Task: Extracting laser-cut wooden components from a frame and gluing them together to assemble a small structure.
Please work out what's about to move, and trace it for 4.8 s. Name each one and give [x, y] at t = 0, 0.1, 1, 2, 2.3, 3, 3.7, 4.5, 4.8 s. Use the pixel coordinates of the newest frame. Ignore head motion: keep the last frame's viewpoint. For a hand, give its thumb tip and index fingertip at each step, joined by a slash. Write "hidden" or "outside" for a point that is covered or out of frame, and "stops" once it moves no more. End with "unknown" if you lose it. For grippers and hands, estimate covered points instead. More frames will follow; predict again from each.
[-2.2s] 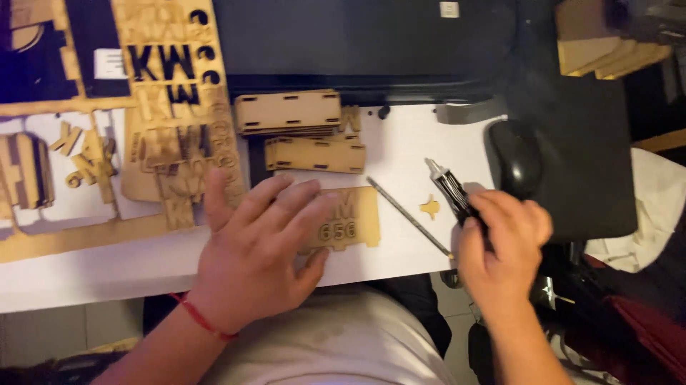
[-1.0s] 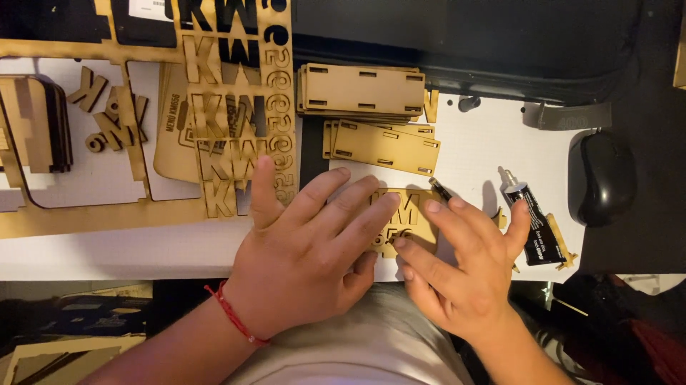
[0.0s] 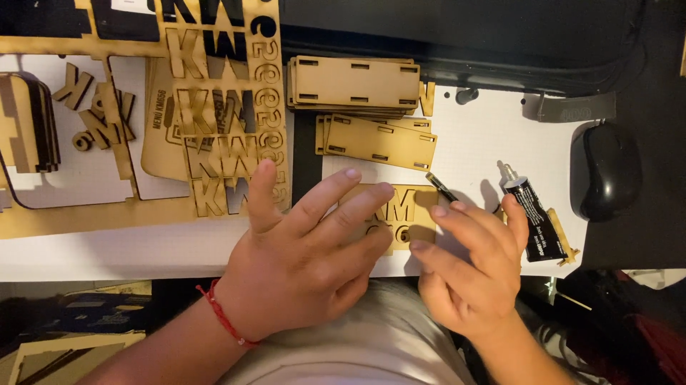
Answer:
left hand: [371, 253]/[378, 240] [371, 254]/[378, 243] [373, 251]/[384, 235] [357, 225]/[356, 238] [364, 228]/[361, 235] [363, 245]/[366, 258] [367, 231]/[363, 246] [365, 234]/[361, 232] [357, 233]/[360, 237]
right hand: [435, 253]/[412, 250] [438, 255]/[411, 249] [424, 255]/[394, 247] [439, 243]/[424, 244] [414, 244]/[414, 236] [418, 239]/[417, 233] [410, 236]/[406, 229] [409, 239]/[407, 230] [402, 264]/[399, 239]

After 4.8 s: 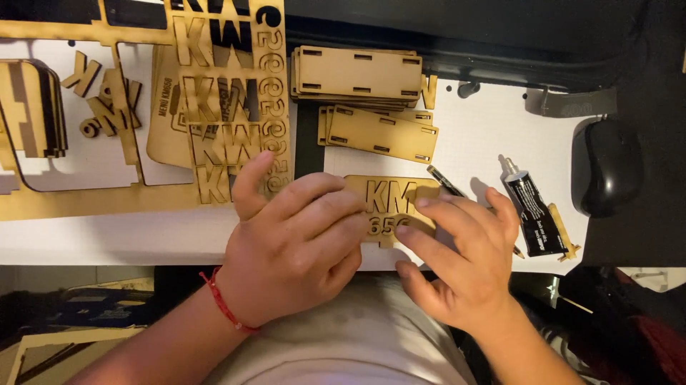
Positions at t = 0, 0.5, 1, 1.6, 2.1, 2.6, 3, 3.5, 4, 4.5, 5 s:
left hand: [358, 223]/[361, 228] [350, 222]/[347, 231] [329, 252]/[350, 262] [343, 230]/[341, 255] outside outside outside outside/[369, 294] [322, 261]/[314, 269] [362, 218]/[354, 201] [370, 217]/[362, 187]
right hand: [402, 257]/[400, 233] [404, 253]/[421, 215] [399, 261]/[390, 202] [436, 259]/[400, 233] outside/[484, 366] outside outside [356, 294]/[349, 266] [424, 176]/[417, 135] [426, 208]/[424, 184] [428, 224]/[425, 191]

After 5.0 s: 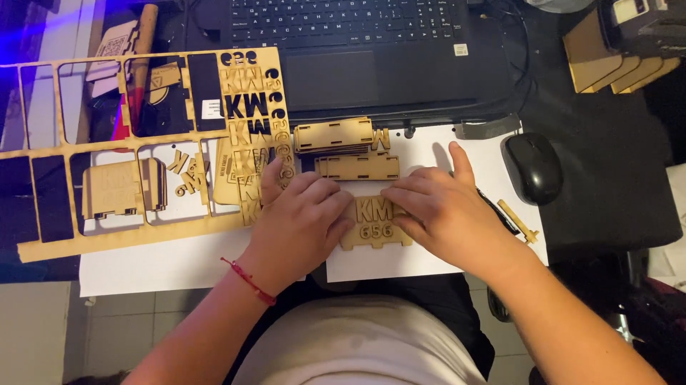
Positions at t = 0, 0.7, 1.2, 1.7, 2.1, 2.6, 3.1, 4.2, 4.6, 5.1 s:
slotted wooden base plate: [362, 167] [362, 167] [362, 167] [362, 167] [367, 207] [371, 211] [370, 210] [372, 212] [384, 179] [378, 240]
left hand: [353, 219]/[345, 200] [358, 221]/[352, 209] [358, 222]/[354, 209] [333, 192]/[329, 204] [345, 224]/[348, 221] [358, 231]/[363, 220] [360, 235]/[363, 215] [339, 236]/[355, 200] [344, 198]/[352, 172] [344, 256]/[351, 250]
right hand: [395, 218]/[386, 194] [397, 218]/[382, 201] [397, 219]/[382, 197] [395, 180]/[387, 161] [399, 216]/[396, 205] [402, 229]/[387, 216] [389, 234]/[380, 215] [413, 226]/[388, 191] [438, 196]/[419, 158] [409, 257]/[404, 242]

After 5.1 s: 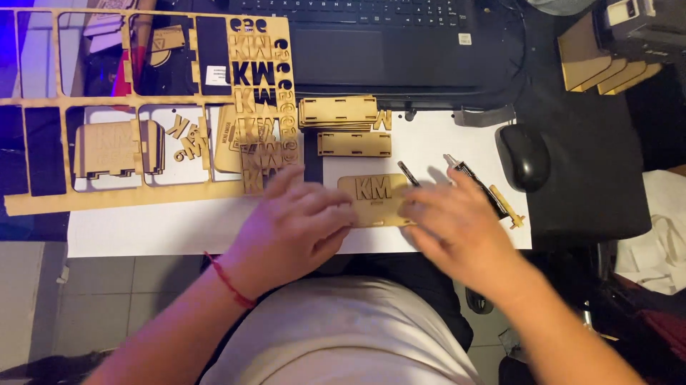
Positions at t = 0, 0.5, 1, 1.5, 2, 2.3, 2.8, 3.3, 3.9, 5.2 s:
slotted wooden base plate: [377, 213] [373, 211] [373, 209] [372, 208] [373, 208] [373, 208] [374, 207] [524, 87] [451, 155] [361, 134]
black pencil: [412, 179] [412, 179] [412, 179] [412, 179] [412, 179] [412, 179] [412, 179] [412, 179] [412, 179] [425, 173]
left hand: [346, 223]/[353, 217] [346, 221]/[352, 215] [363, 237]/[369, 213] [354, 216]/[366, 211] [354, 218]/[367, 212] [357, 216]/[367, 212] [347, 216]/[360, 201] [313, 189]/[308, 197] [346, 217]/[340, 187] [354, 222]/[338, 192]
right hand: [407, 229]/[404, 214] [401, 223]/[397, 217] [385, 236]/[379, 215] [392, 228]/[379, 213] [396, 225]/[379, 214] [396, 226]/[379, 215] [408, 221]/[393, 194] [534, 150]/[574, 104] [482, 190]/[502, 160] [434, 197]/[428, 183]

